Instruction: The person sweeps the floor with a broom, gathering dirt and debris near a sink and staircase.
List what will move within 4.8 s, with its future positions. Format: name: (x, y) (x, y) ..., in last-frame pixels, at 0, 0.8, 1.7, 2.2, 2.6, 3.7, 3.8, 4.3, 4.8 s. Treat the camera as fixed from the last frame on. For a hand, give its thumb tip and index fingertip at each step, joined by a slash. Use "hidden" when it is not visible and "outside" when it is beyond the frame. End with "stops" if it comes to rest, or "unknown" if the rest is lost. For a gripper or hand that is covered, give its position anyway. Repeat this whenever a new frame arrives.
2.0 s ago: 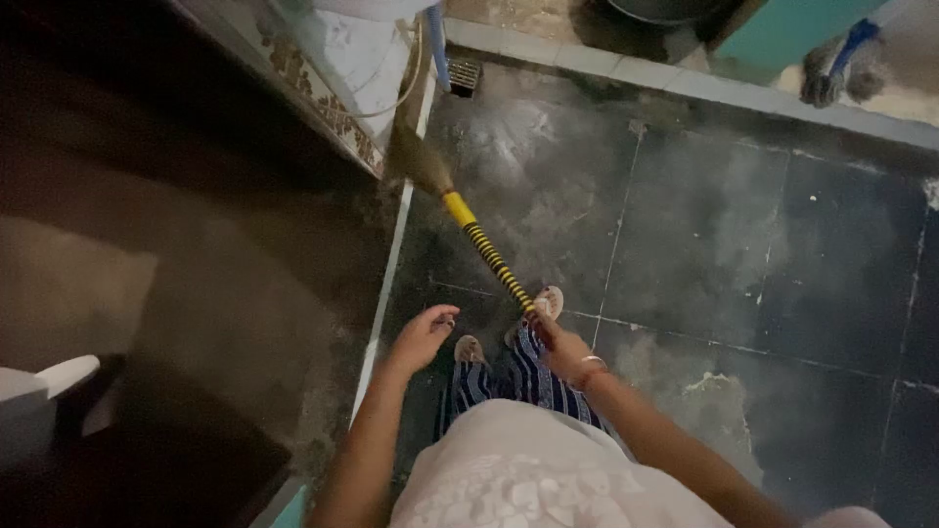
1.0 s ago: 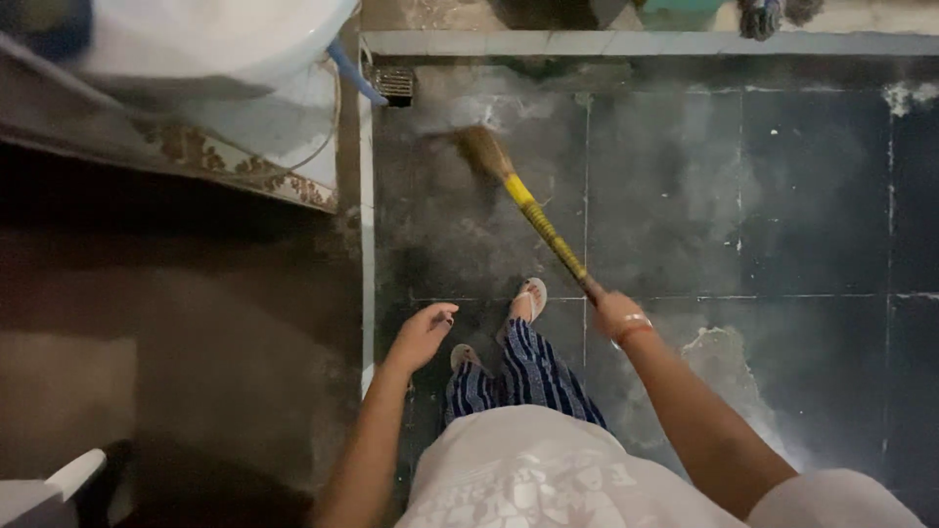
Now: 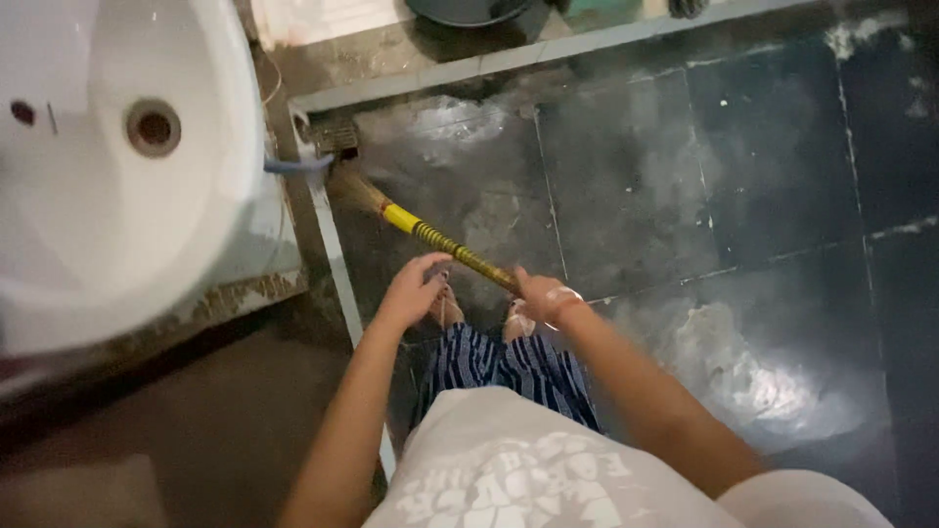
grass broom with yellow and black striped handle: (411, 224) (572, 148) (681, 310) (783, 241) (709, 127) outside outside (899, 76) (806, 116)
left hand: (441, 277)/(444, 258) (431, 223)/(438, 208) (579, 196)/(591, 190) (686, 149)/(696, 146) (736, 127)/(748, 127) outside outside outside outside
right hand: (524, 310)/(524, 273) (554, 256)/(570, 233) (596, 394)/(623, 401) (699, 274)/(709, 286) (710, 227)/(713, 223) (866, 243)/(864, 251) (880, 228)/(878, 236) (859, 180)/(866, 173) (838, 252)/(837, 243)

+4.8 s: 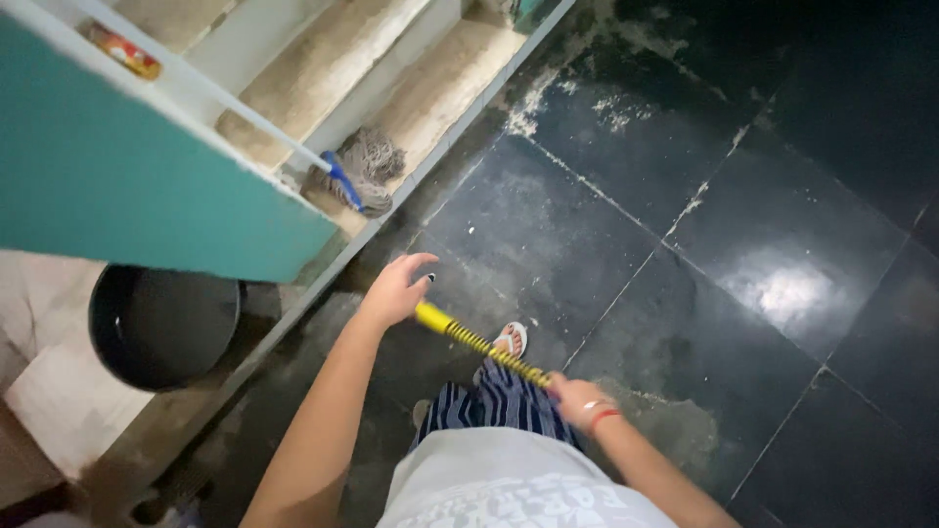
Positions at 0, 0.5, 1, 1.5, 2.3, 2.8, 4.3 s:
grass broom with yellow and black striped handle: (442, 323) (614, 251) (574, 154) (443, 285) (708, 189) (632, 87) outside
left hand: (426, 284)/(432, 262) (410, 277)/(413, 260) (485, 226)/(486, 208) (440, 229)/(441, 213) (530, 126)/(535, 112) (602, 49)/(609, 35) outside
right hand: (559, 400)/(556, 386) (603, 333)/(609, 306) (596, 246)/(590, 229) (546, 327)/(530, 327) (679, 266)/(694, 253) (651, 180)/(640, 165) (689, 69)/(680, 68)

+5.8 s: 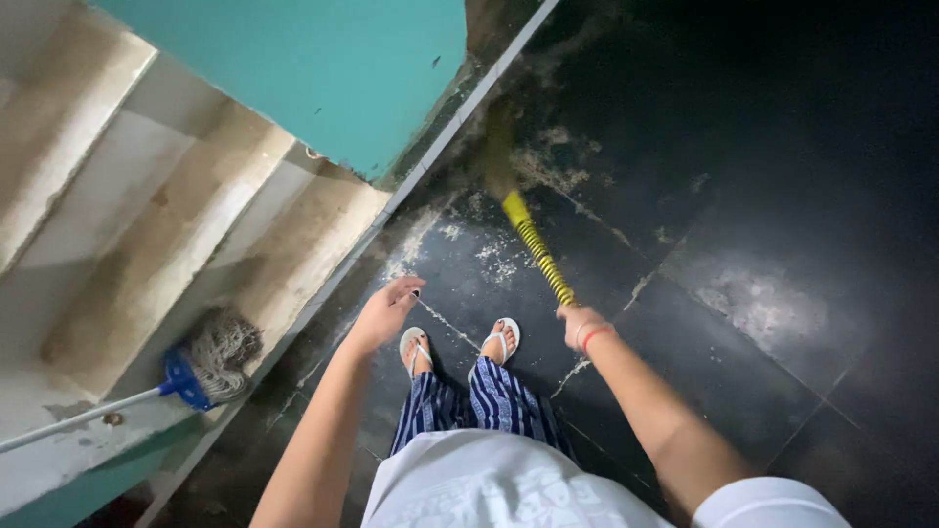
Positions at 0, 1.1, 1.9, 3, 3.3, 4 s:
grass broom with yellow and black striped handle: (519, 219) (677, 232) (509, 249) outside outside outside
left hand: (413, 297)/(420, 283) (458, 295)/(469, 281) (459, 299)/(470, 283) outside outside outside
right hand: (573, 331)/(560, 316) (635, 315)/(641, 305) (576, 362)/(568, 321) outside outside outside

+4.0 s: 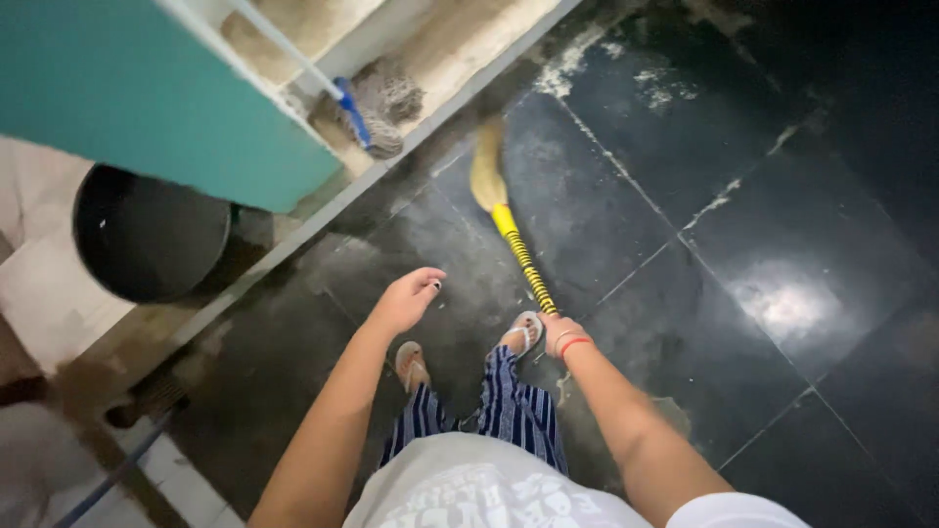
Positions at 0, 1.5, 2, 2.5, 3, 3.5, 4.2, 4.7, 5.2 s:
grass broom with yellow and black striped handle: (508, 229) (416, 377) (550, 399) (352, 486) (511, 476) (601, 487) (475, 374) (707, 380) (500, 302)
left hand: (437, 287)/(443, 277) (347, 472)/(356, 455) (353, 512)/(352, 480) outside/(332, 512) outside outside/(454, 496) (470, 452)/(465, 397) (495, 385)/(495, 332) (506, 362)/(489, 316)
right hand: (549, 331)/(537, 309) outside/(509, 494) (540, 515)/(560, 494) outside/(423, 520) outside outside (589, 512)/(562, 483) (653, 398)/(664, 383) (596, 395)/(571, 377)

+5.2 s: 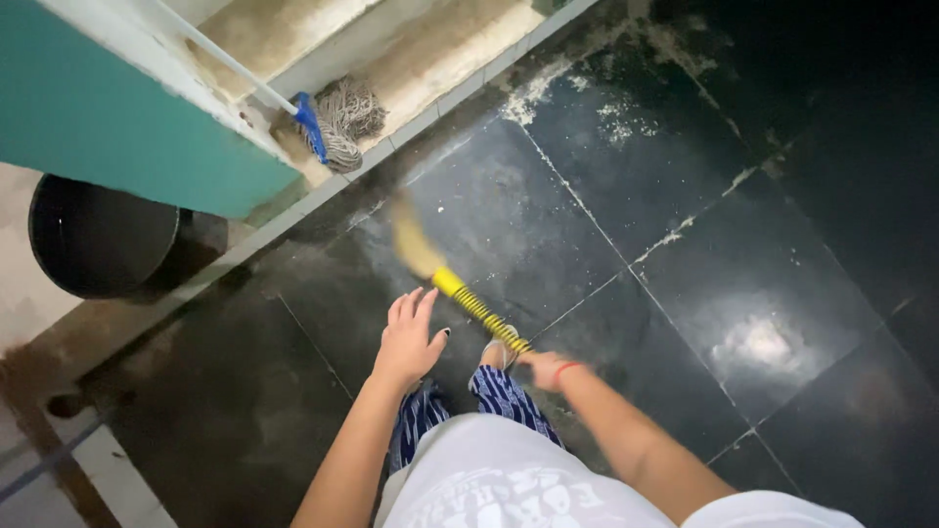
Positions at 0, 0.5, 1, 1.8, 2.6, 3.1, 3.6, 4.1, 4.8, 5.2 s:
grass broom with yellow and black striped handle: (453, 287) (521, 238) (620, 196) (436, 308) (525, 285) (332, 357) (436, 312) (326, 361) (535, 301) (611, 286)
left hand: (444, 335)/(431, 291) (460, 289)/(454, 249) (459, 257)/(457, 216) (443, 283)/(436, 237) (391, 386)/(376, 341) (339, 427)/(321, 379) (333, 412)/(324, 366) (310, 419)/(302, 373) (390, 357)/(386, 310) (428, 313)/(422, 269)
right hand: (537, 381)/(515, 363) (593, 381)/(578, 353) (597, 272)/(595, 254) (532, 344)/(513, 339) (537, 383)/(532, 367) (431, 433)/(416, 417) (480, 437)/(472, 415) (420, 451)/(403, 431) (545, 435)/(557, 401) (580, 347)/(589, 351)

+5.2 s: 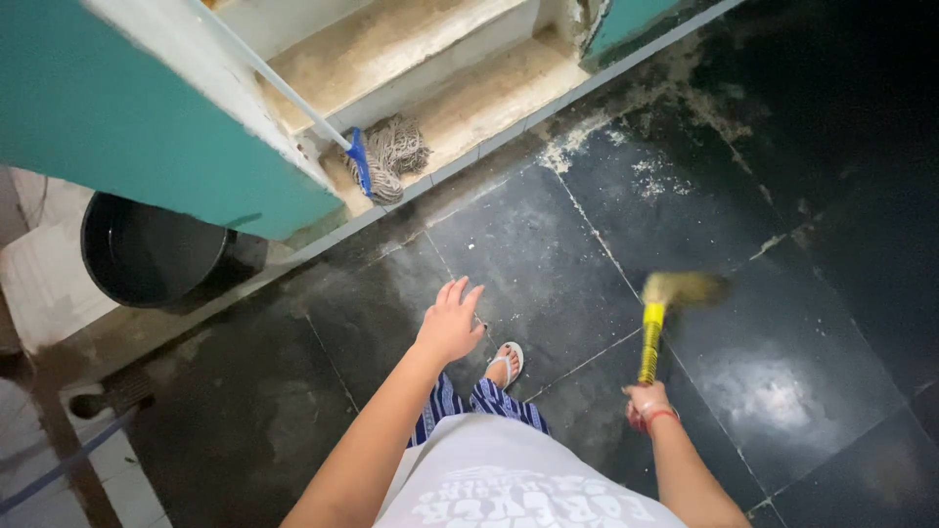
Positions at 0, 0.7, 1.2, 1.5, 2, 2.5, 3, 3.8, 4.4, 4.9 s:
grass broom with yellow and black striped handle: (653, 323) (477, 324) (527, 288) (630, 286) (497, 266) (479, 287) (626, 271) (469, 303) (633, 252) (417, 315)
left hand: (481, 329)/(478, 286) (477, 305)/(472, 265) (481, 314)/(477, 274) (483, 314)/(479, 275) (476, 321)/(469, 282) (481, 322)/(474, 285) (478, 321)/(473, 286) (477, 319)/(471, 284) (470, 331)/(470, 298) (461, 336)/(455, 306)
right hand: (619, 380)/(627, 385) (527, 371)/(519, 348) (625, 426)/(627, 392) (606, 358)/(612, 371) (560, 360)/(569, 340) (609, 383)/(605, 369) (627, 357)/(637, 352) (590, 392)/(587, 384) (616, 336)/(626, 339) (530, 387)/(529, 380)

